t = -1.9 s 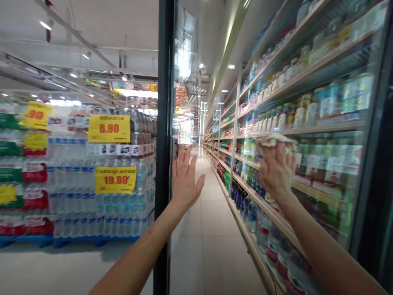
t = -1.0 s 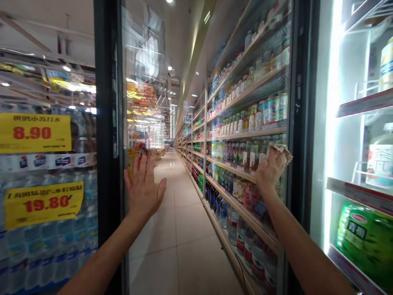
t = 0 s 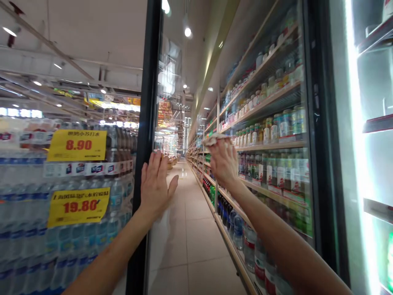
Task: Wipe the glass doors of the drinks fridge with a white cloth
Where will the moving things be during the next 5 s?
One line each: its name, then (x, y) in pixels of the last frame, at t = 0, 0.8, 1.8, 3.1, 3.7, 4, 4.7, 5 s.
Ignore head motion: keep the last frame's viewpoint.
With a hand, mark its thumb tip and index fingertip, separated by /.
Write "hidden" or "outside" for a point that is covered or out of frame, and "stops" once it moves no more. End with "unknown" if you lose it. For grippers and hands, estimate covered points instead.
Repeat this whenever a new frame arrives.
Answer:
white cloth: (217, 140) (255, 115) (273, 207) (232, 241) (183, 242) (177, 243) (227, 233) (236, 246)
left hand: (176, 176)/(167, 155) (180, 161)/(171, 142) (217, 225)/(219, 206) (178, 268)/(175, 248) (165, 293)/(161, 270) (157, 293)/(152, 271) (188, 279)/(186, 256) (208, 271)/(207, 248)
right hand: (211, 158)/(207, 145) (236, 134)/(235, 121) (268, 221)/(268, 206) (224, 267)/(221, 249) (186, 274)/(179, 263) (179, 269)/(172, 258) (228, 263)/(222, 253) (237, 263)/(230, 253)

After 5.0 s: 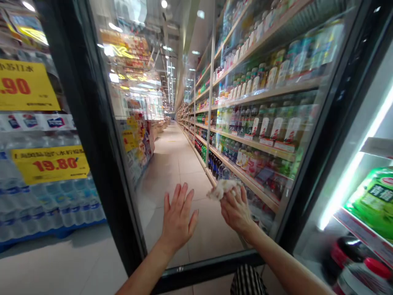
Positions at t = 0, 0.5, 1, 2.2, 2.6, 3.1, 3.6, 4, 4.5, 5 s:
white cloth: (224, 188) (261, 165) (257, 182) (255, 146) (276, 132) (287, 114) (218, 117) (155, 119) (143, 50) (206, 64)
left hand: (195, 209)/(194, 191) (211, 201)/(211, 185) (221, 191)/(223, 173) (210, 171)/(210, 151) (206, 162)/(206, 141) (184, 157)/(178, 133) (162, 152)/(147, 125) (134, 141)/(105, 103) (104, 114)/(69, 67) (146, 95)/(122, 51)
right hand: (224, 201)/(218, 194) (247, 190)/(244, 180) (254, 192)/(251, 181) (257, 158)/(255, 143) (269, 150)/(270, 134) (257, 140)/(260, 122) (212, 141)/(208, 125) (168, 135)/(159, 119) (133, 100)/(122, 79) (217, 84)/(211, 61)

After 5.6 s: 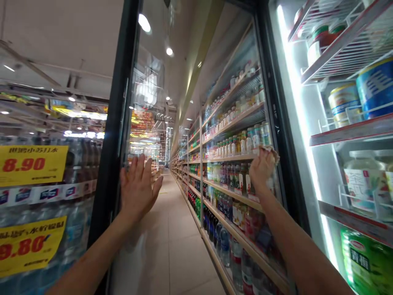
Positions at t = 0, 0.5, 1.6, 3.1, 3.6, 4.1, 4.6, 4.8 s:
white cloth: (269, 153) (213, 136) (173, 120) (224, 167) (263, 165) (250, 179) (227, 201) (237, 194)
left hand: (160, 177)/(152, 158) (157, 167)/(150, 148) (124, 150)/(111, 129) (176, 180)/(170, 160) (178, 188)/(172, 167) (178, 190)/(173, 168) (172, 216)/(167, 195) unknown
right hand: (252, 159)/(254, 149) (212, 151)/(209, 140) (157, 142)/(154, 130) (230, 176)/(225, 164) (248, 180)/(249, 168) (243, 197)/(242, 183) (229, 213)/(225, 200) (229, 215)/(227, 201)

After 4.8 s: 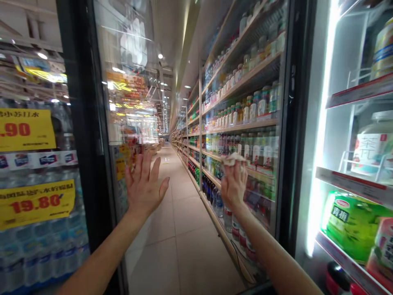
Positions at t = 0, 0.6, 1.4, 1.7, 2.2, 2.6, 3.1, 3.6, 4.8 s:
white cloth: (235, 160) (256, 164) (260, 182) (252, 188) (212, 192) (170, 192) (144, 196) (177, 184) (224, 195)
right hand: (225, 179)/(224, 166) (239, 181)/(243, 168) (239, 199)/(241, 186) (234, 207)/(235, 193) (209, 210)/(205, 199) (178, 201)/(170, 193) (146, 217)/(136, 207) (174, 215)/(167, 209) (225, 205)/(221, 193)

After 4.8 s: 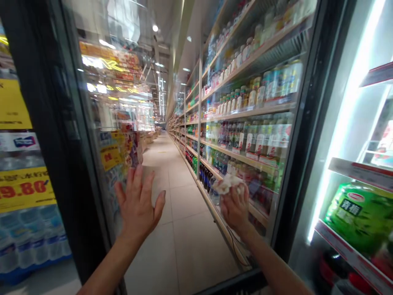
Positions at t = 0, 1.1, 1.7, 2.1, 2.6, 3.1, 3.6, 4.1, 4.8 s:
white cloth: (228, 185) (238, 162) (276, 132) (278, 119) (264, 100) (233, 104) (225, 99) (198, 70) (92, 23)
left hand: (163, 193)/(154, 173) (163, 189)/(155, 170) (161, 191)/(156, 173) (146, 149)/(131, 123) unknown
right hand: (230, 195)/(226, 183) (237, 177)/(236, 164) (249, 152)/(253, 137) (252, 140)/(256, 124) (234, 123)/(238, 105) (233, 123)/(230, 105) (237, 111)/(233, 95) (202, 92)/(195, 71) (116, 65)/(94, 41)

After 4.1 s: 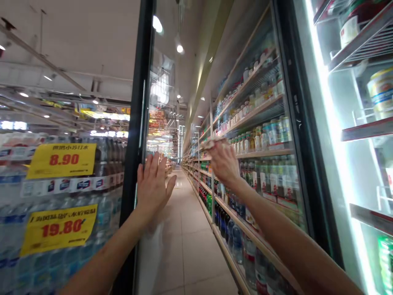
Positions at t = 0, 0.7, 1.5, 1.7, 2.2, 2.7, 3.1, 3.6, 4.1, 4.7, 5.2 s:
white cloth: (212, 143) (161, 133) (249, 122) (284, 124) (229, 119) (204, 136) (224, 138) (221, 150) (187, 160) (200, 177) (211, 228)
left hand: (173, 176)/(166, 158) (158, 155)/(147, 136) (176, 150)/(170, 134) (177, 150)/(170, 134) (177, 151)/(170, 134) (176, 161)/(168, 143) (176, 170)/(169, 152) unknown
right hand: (216, 156)/(211, 144) (168, 148)/(160, 139) (251, 134)/(249, 123) (266, 130)/(269, 121) (226, 137)/(221, 126) (207, 150)/(201, 139) (217, 157)/(213, 144) (214, 174)/(209, 160) (186, 172)/(180, 160) (194, 208)/(186, 196) (220, 231)/(211, 221)

